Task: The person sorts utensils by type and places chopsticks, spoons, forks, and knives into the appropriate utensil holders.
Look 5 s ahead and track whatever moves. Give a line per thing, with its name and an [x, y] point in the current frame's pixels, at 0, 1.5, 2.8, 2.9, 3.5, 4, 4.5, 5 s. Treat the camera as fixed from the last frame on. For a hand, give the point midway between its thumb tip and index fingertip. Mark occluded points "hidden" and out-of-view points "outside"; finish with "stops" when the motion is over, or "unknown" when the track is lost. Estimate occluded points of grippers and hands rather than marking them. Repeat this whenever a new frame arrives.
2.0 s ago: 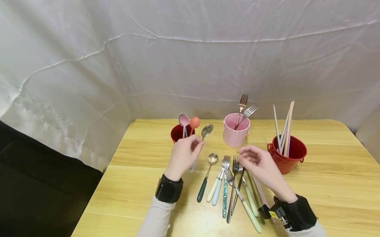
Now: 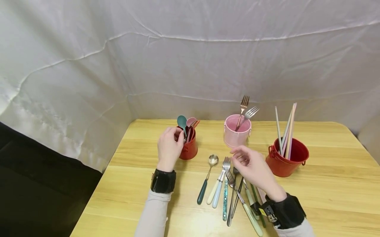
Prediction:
gold spoon with dark green handle: [207, 179] [207, 179] [207, 179] [207, 179] [206, 177] [206, 169] [204, 156] [194, 137]
left hand: [184, 132] [210, 168] [209, 177] [209, 177] [207, 175] [208, 168] [205, 155] [195, 138]
right hand: [233, 157] [251, 166] [247, 170] [247, 170] [246, 171] [240, 168] [228, 162] [219, 157]

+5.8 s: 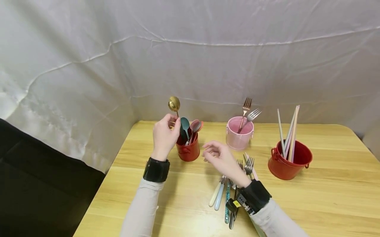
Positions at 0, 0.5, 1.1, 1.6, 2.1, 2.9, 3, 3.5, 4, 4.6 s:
gold spoon with dark green handle: [179, 120] [187, 130] stops
pink chopstick: [264, 197] [264, 197] [264, 197] [264, 197] [264, 197] [264, 193] [264, 193] [264, 192] [266, 192] [270, 183]
left hand: [180, 120] [185, 131] [189, 137] [211, 152] [229, 169] [233, 174] stops
right hand: [205, 151] [204, 156] [222, 160] [249, 168] [258, 182] [263, 188] [263, 189] [263, 190] [266, 190] [269, 182]

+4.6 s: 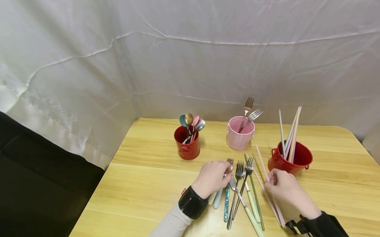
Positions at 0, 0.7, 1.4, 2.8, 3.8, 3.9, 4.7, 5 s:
pink chopstick: [270, 183] [269, 167] [282, 153] [313, 129] [281, 136] stops
left hand: [232, 173] [239, 174] [244, 173] [260, 171] [237, 166] [236, 166] [233, 175] [234, 180]
right hand: [269, 182] [268, 166] [279, 158] [309, 137] [289, 154] [284, 157] [265, 176] [262, 184]

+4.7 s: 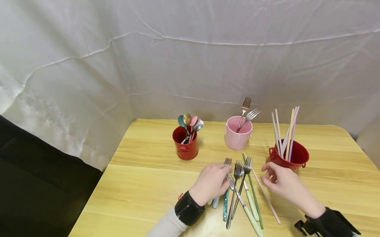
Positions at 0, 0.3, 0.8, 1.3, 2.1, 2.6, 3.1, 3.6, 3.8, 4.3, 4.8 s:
pink chopstick: [264, 193] [264, 193] [266, 191] [269, 189] [272, 185] [268, 178] [266, 158] [281, 140] [289, 134] [318, 125] [317, 127]
left hand: [232, 175] [233, 179] [230, 182] [230, 181] [229, 179] [232, 173] [241, 169] [250, 166] [255, 165] [255, 167] [255, 169]
right hand: [263, 175] [260, 183] [264, 186] [269, 188] [271, 187] [269, 179] [267, 164] [278, 149] [286, 144] [306, 137] [309, 137]

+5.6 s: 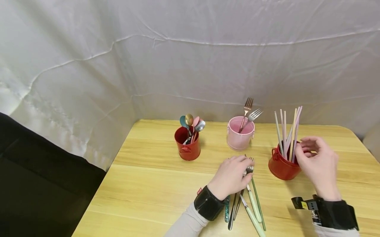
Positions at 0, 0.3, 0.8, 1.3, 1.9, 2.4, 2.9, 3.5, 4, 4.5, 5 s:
green chopstick: [256, 194] [256, 194] [256, 194] [256, 194] [256, 194] [261, 191] [270, 190] [271, 184] [262, 167] [263, 150] [280, 137]
left hand: [254, 169] [250, 168] [244, 169] [235, 172] [234, 175] [236, 177] [237, 179] [237, 177] [235, 170] [237, 166] [241, 165]
right hand: [301, 144] [290, 145] [276, 152] [267, 165] [255, 182] [260, 186] [269, 189] [269, 179] [262, 162] [263, 149] [280, 139]

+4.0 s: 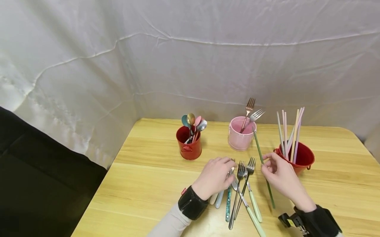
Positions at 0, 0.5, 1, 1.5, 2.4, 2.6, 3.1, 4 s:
green chopstick: [264, 167] [264, 150] [282, 138] [309, 124] [295, 136] stops
left hand: [236, 170] [239, 166] [243, 165] [257, 165] [273, 169] [272, 168] [260, 165] [234, 181]
right hand: [264, 163] [265, 149] [282, 140] [307, 130] [311, 133] [309, 136] [284, 147] [257, 181]

